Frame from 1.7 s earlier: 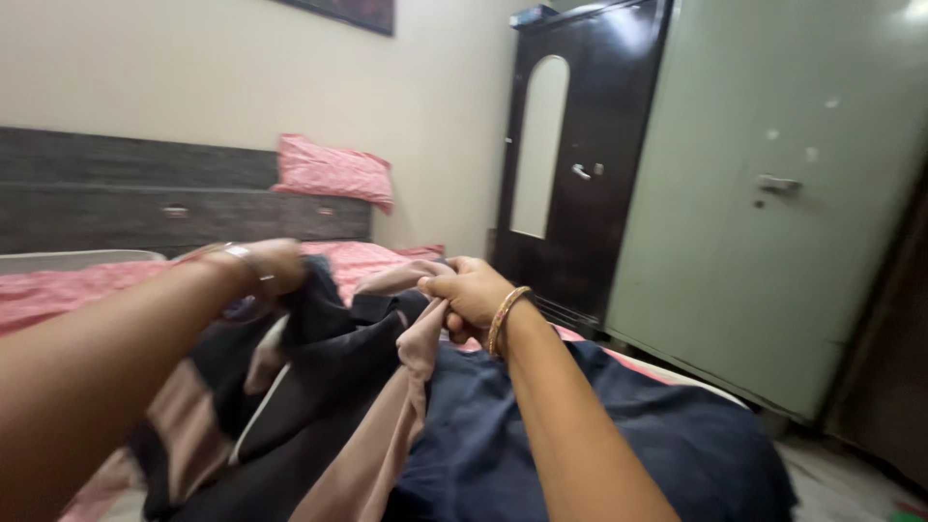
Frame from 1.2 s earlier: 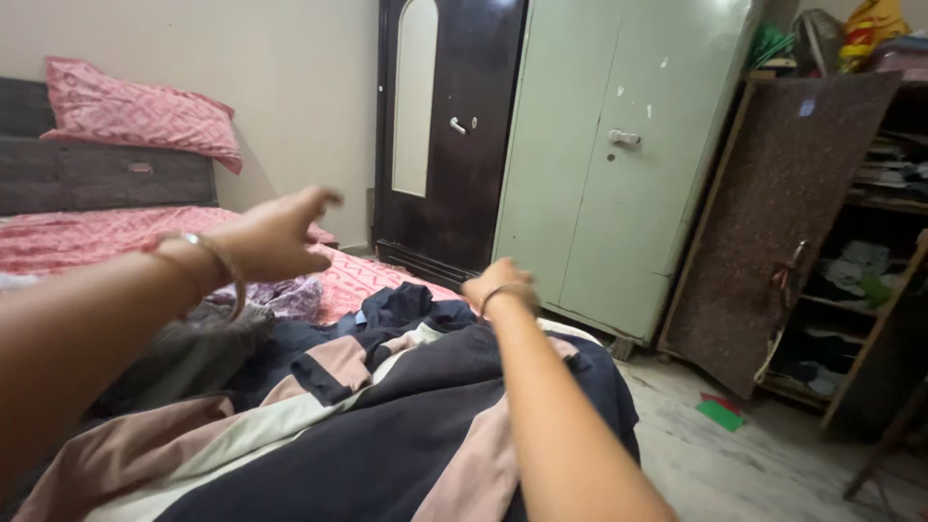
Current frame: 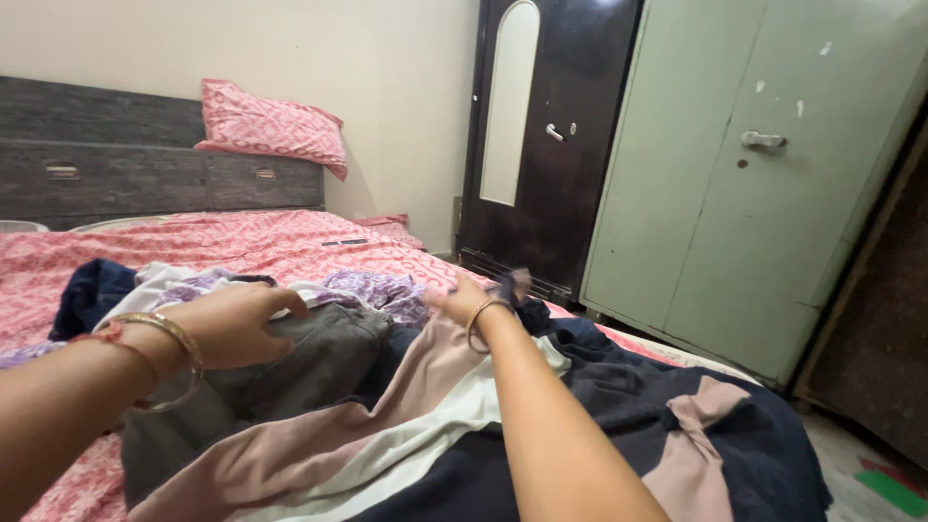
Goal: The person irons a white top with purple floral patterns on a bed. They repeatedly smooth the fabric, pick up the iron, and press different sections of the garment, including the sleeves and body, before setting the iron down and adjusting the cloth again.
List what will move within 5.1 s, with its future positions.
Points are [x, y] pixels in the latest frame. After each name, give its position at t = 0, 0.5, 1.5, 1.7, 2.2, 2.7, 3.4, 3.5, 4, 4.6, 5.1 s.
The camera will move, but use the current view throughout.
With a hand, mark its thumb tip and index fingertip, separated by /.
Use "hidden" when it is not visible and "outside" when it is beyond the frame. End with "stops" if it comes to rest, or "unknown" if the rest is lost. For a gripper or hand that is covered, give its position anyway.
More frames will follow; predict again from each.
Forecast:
navy, pink and white sweatshirt: [486, 435] outside stops
dark grey trousers: [283, 377] [252, 385] [150, 476] [107, 516] outside outside outside outside outside outside [57, 446]
white top with purple flowers: [186, 286] [186, 286] [144, 353] [139, 365] outside hidden outside outside hidden outside outside
left hand: [290, 347]/[305, 314] [92, 355]/[110, 321] outside/[22, 508] outside outside unknown
right hand: [429, 297]/[463, 273] [273, 354]/[355, 309] [100, 412]/[150, 364] [69, 425]/[108, 393] outside unknown

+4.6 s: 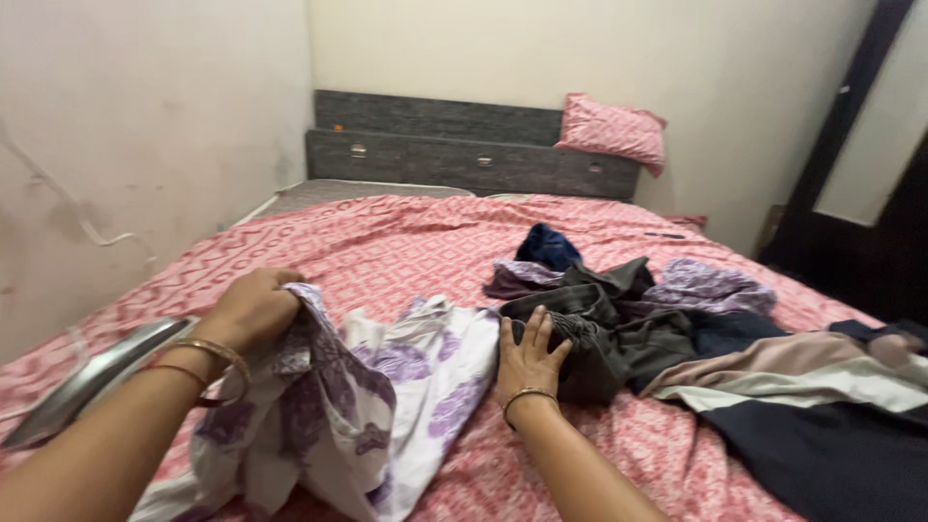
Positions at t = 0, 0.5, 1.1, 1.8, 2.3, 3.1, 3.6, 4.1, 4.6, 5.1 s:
dark grey trousers: [594, 331] [593, 315] [581, 299] stops
white top with purple flowers: [341, 406] [389, 359] [386, 350] [364, 331] [362, 371] [359, 416] [314, 383] [338, 393] [323, 387] [358, 389]
left hand: [293, 295]/[303, 282] [373, 234]/[379, 237] [396, 238]/[388, 249] [261, 224]/[282, 209] [209, 257]/[215, 255] [338, 381]/[353, 337] [258, 204]/[273, 225] [319, 320]/[320, 239] [251, 225]/[264, 221] [373, 291]/[364, 232]
right hand: [512, 364]/[511, 319] [533, 305]/[534, 301] [429, 279]/[420, 263] [479, 224]/[459, 209] [523, 319]/[522, 320] [373, 342]/[375, 337] [364, 367]/[354, 348] [408, 303]/[408, 286] [425, 384]/[435, 371] [398, 307]/[398, 305]

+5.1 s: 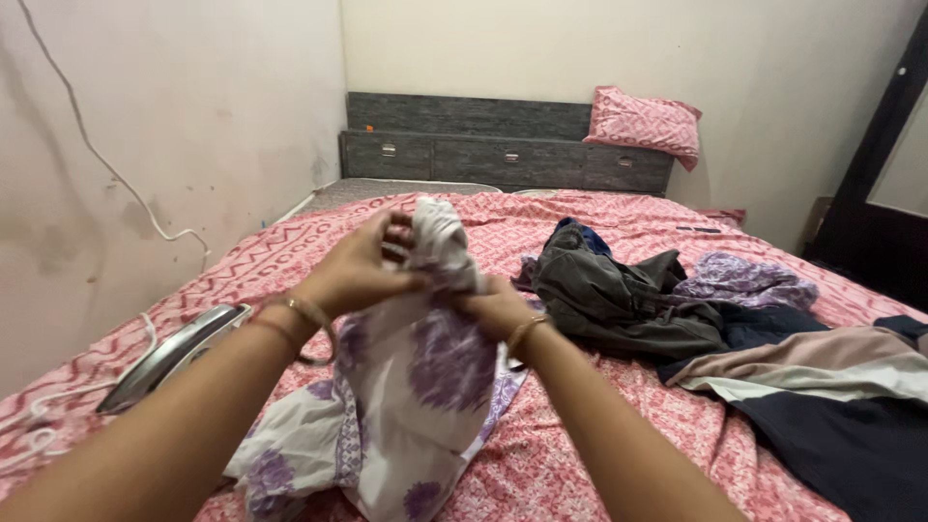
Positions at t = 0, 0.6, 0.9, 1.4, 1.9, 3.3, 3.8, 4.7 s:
white top with purple flowers: [413, 377] [439, 419] [434, 439] [425, 423] [404, 388] [388, 433] [455, 204] [437, 366]
left hand: [430, 286]/[420, 233] [375, 394]/[375, 323] [438, 329]/[442, 300] [434, 319]/[426, 332] [305, 242]/[291, 251] [345, 434]/[348, 415] [397, 205]/[346, 166] [350, 400]/[331, 407]
right hand: [447, 303]/[446, 302] [518, 329]/[518, 328] [465, 358]/[466, 343] [470, 359]/[465, 355] [546, 425]/[558, 394] [477, 437]/[475, 421] [512, 241]/[512, 228] [484, 472]/[476, 423]

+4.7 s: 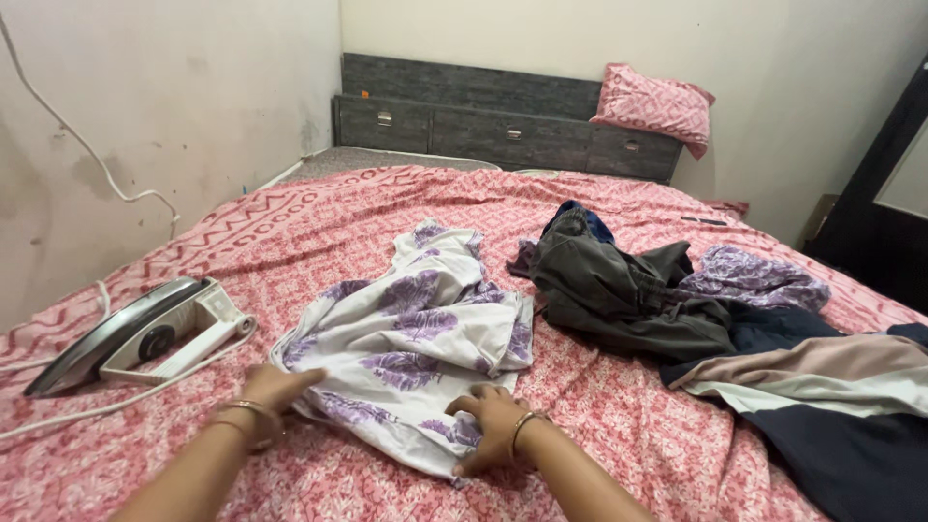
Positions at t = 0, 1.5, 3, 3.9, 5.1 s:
white top with purple flowers: [413, 348] [398, 386] [392, 355] [396, 363] [393, 356]
left hand: [317, 381]/[295, 388] [287, 373]/[261, 361] [238, 429]/[221, 425] [286, 414]/[253, 414] [439, 386]/[416, 352]
right hand: [460, 468]/[454, 412] [494, 363]/[526, 376] [561, 408]/[569, 407] [555, 399]/[563, 403] [500, 344]/[530, 351]

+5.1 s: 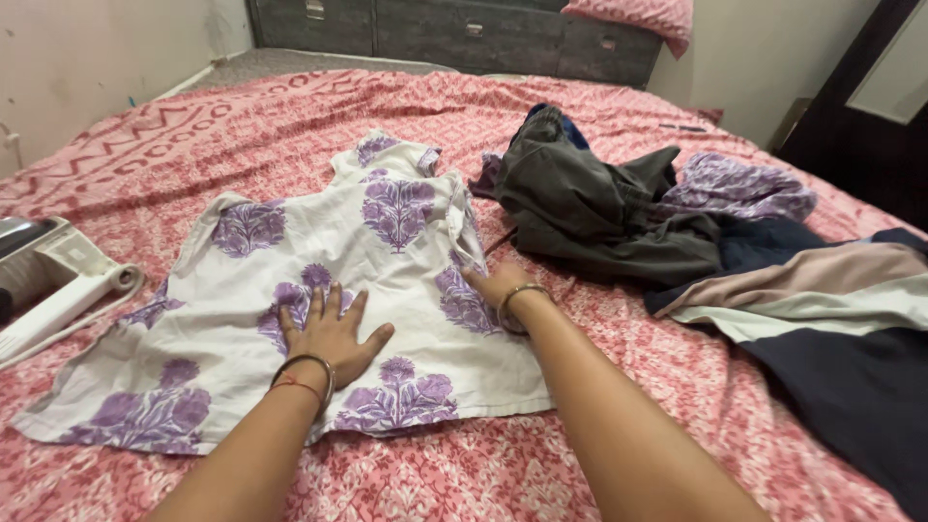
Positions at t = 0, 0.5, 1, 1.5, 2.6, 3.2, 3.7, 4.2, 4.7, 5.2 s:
white top with purple flowers: [334, 297] [338, 302] [337, 305] [330, 299] [346, 293] [361, 288] [360, 283] [351, 288] [358, 286] [343, 286]
left hand: [390, 331]/[362, 292] [387, 331]/[361, 291] [384, 337]/[359, 296] [383, 337]/[360, 299] [272, 316]/[273, 301] [206, 340]/[131, 347] [125, 271]/[159, 271] [268, 396]/[212, 339] [99, 368]/[90, 368] [187, 370]/[189, 317]
right hand: [462, 276]/[498, 282] [469, 254]/[483, 248] [391, 317]/[407, 294] [491, 301]/[521, 297] [419, 303]/[441, 280] [364, 351]/[397, 309] [362, 353]/[396, 307] [357, 352]/[393, 306] [365, 347]/[397, 304] [411, 320]/[433, 288]

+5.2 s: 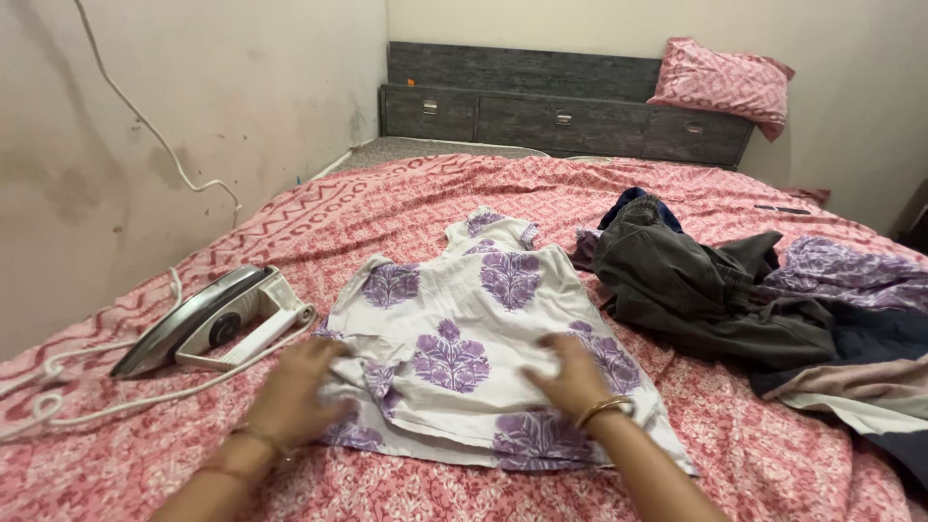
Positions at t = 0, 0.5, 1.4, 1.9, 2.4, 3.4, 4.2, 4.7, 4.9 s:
white and steel electric iron: [220, 322] [220, 322] [220, 322] [232, 321] [210, 301] [408, 364] [390, 379] [378, 343] [390, 370]
left hand: [347, 404]/[352, 360] [338, 379]/[338, 383] [163, 368]/[152, 374] [116, 392]/[94, 379] [111, 413]/[78, 391] [153, 385]/[152, 393] [164, 391]/[160, 400] stops
right hand: [524, 381]/[541, 353] [534, 447]/[521, 408] [375, 380]/[370, 356] [276, 356]/[261, 341] [226, 326]/[215, 318] [396, 318]/[402, 316] [353, 335]/[376, 343] [343, 307]/[369, 297] [349, 335]/[376, 326]

